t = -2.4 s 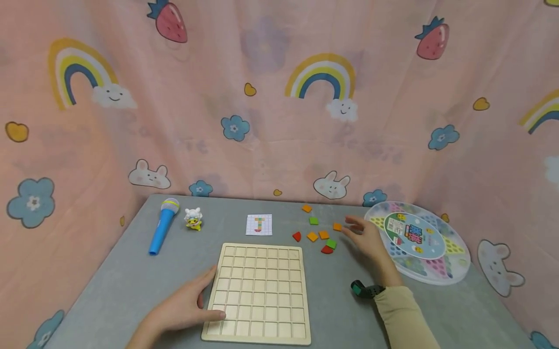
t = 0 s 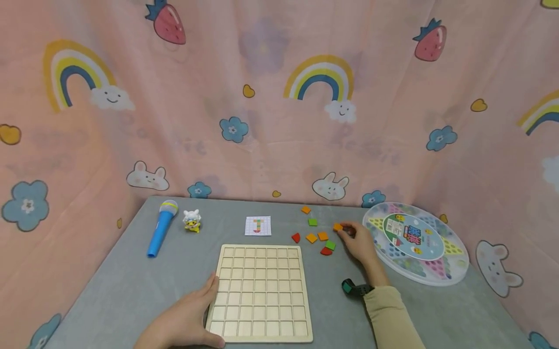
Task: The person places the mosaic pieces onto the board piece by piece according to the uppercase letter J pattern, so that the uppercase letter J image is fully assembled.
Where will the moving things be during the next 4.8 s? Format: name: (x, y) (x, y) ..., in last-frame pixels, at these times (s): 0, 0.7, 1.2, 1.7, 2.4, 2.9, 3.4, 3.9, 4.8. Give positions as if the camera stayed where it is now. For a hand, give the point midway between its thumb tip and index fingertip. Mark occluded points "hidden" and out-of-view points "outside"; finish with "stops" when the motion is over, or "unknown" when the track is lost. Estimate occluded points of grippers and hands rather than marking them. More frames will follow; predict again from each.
orange square mosaic tile: (338, 228) (309, 228) (272, 236) (251, 250) (251, 261) stops
right hand: (347, 226) (318, 227) (280, 238) (260, 250) (260, 260) (259, 261) (259, 261) (258, 262) (320, 232)

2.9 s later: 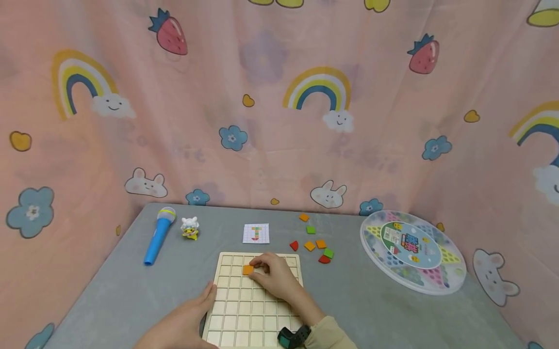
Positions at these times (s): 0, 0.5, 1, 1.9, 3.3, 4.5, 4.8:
right hand: (257, 269) (257, 269) (256, 270) (318, 239) (329, 245) (331, 239) (327, 235)

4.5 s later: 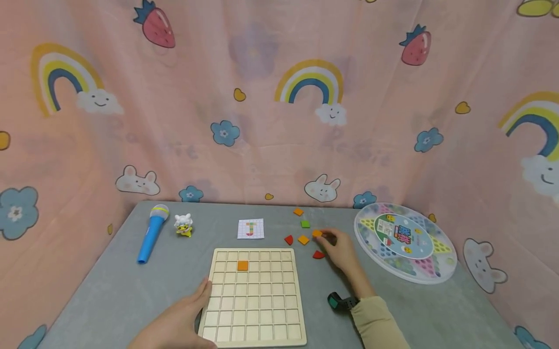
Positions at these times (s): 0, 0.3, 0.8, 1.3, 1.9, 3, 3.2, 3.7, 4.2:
orange square mosaic tile: (317, 234) (314, 230) (294, 230) (273, 247) (266, 263) stops
right hand: (326, 233) (322, 229) (303, 230) (282, 247) (275, 262) (274, 265) (273, 265) (289, 242) (333, 228)

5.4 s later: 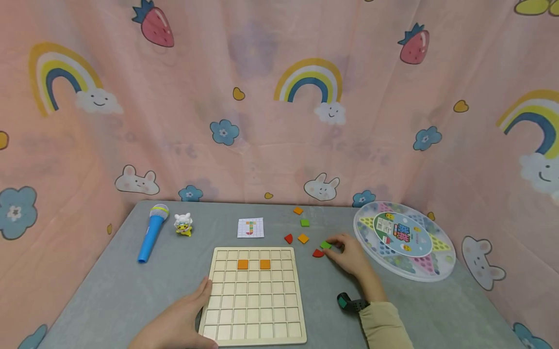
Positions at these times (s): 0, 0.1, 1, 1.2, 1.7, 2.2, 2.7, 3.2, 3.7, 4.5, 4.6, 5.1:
green square mosaic tile: (326, 245) (326, 245) (326, 244) (326, 243) (327, 239) (329, 229) (318, 228) (302, 233) (283, 237) (255, 248) (255, 249) (255, 260)
right hand: (332, 245) (333, 245) (333, 243) (335, 243) (335, 239) (336, 229) (326, 229) (309, 234) (290, 237) (263, 247) (263, 249) (262, 260)

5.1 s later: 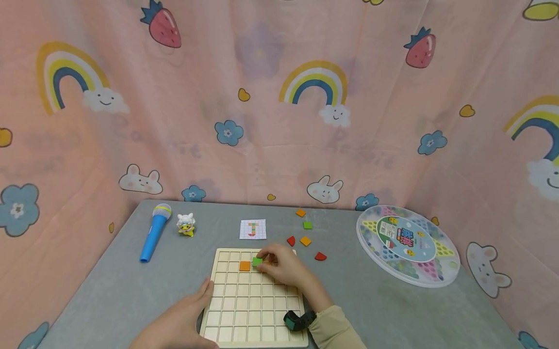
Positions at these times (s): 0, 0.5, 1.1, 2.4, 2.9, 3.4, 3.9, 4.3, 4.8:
right hand: (264, 262) (263, 265) (263, 266) (275, 246) (299, 230) (316, 231) (313, 240) stops

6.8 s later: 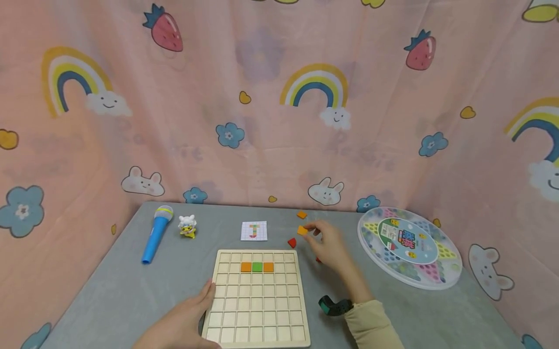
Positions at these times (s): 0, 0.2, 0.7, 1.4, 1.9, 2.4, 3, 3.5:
orange square mosaic tile: (302, 231) (295, 236) (268, 263) (256, 275) stops
right hand: (310, 231) (303, 237) (276, 262) (265, 274) (265, 277) (266, 277) (266, 278) (266, 269)

